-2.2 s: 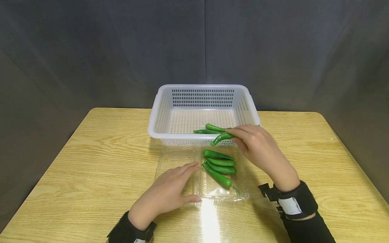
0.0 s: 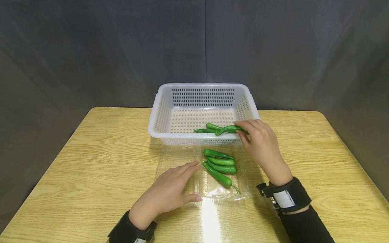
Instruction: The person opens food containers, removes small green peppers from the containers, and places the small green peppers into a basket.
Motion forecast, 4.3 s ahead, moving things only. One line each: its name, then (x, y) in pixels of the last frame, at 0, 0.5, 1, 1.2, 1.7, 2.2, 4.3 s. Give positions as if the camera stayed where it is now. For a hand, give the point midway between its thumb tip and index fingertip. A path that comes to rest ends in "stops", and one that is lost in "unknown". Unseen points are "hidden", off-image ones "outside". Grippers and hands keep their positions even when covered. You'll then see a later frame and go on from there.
small green pepper: (232, 128) (235, 128) (237, 130) (240, 130) (245, 131) stops
right hand: (236, 127) (238, 126) (238, 127) (240, 126) (239, 128) (233, 132) (222, 163)

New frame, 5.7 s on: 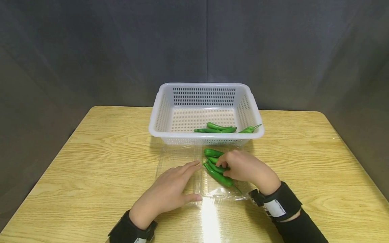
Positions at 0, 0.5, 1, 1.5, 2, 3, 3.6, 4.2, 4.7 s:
small green pepper: (219, 169) (219, 171) (219, 170) (219, 169) (220, 169) (221, 165) (222, 163) stops
right hand: (221, 170) (223, 172) (221, 170) (221, 167) (222, 166) (224, 164) (227, 163) (228, 161) (228, 160)

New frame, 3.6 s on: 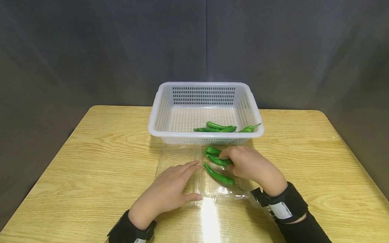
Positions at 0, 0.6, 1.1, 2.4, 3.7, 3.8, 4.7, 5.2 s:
small green pepper: (221, 162) (222, 160) (222, 159) (222, 152) (222, 138) (223, 137) (227, 134) (230, 131)
right hand: (227, 163) (228, 161) (228, 159) (226, 152) (227, 137) (228, 136) (231, 134) (233, 132)

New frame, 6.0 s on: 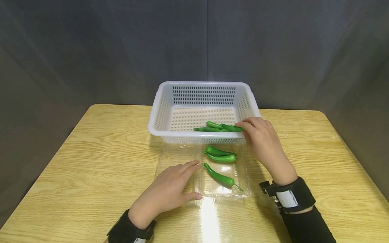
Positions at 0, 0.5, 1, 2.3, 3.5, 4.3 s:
right hand: (239, 129) (239, 129) (240, 129) (228, 138) (224, 169) (222, 179)

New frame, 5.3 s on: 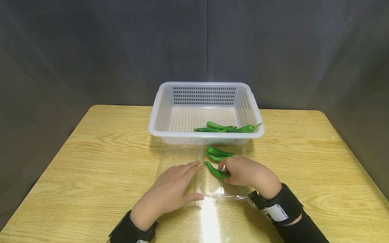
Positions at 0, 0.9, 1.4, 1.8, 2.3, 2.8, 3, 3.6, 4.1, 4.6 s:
small green pepper: (219, 174) (222, 168) (225, 164) (225, 163) (226, 161) (228, 159) (228, 156) (229, 142) (230, 134) (234, 127)
left hand: (203, 177) (203, 178) (204, 179) (206, 180) (207, 181) (208, 182) (208, 182) (208, 182) (208, 183) (208, 186)
right hand: (223, 174) (226, 167) (229, 163) (230, 162) (232, 161) (235, 157) (234, 153) (235, 142) (236, 134) (239, 129)

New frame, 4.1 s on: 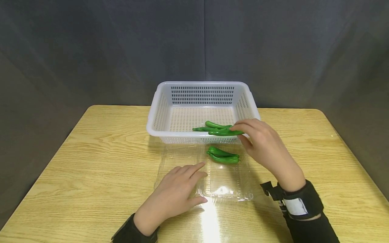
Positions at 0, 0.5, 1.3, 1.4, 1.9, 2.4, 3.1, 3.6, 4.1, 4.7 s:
small green pepper: (228, 133) (232, 126) (235, 128) (235, 128) (235, 128) (238, 128) (241, 128) (243, 127) stops
right hand: (234, 133) (237, 128) (238, 129) (238, 130) (239, 129) (240, 128) (238, 129) (233, 134) (227, 143) (224, 152)

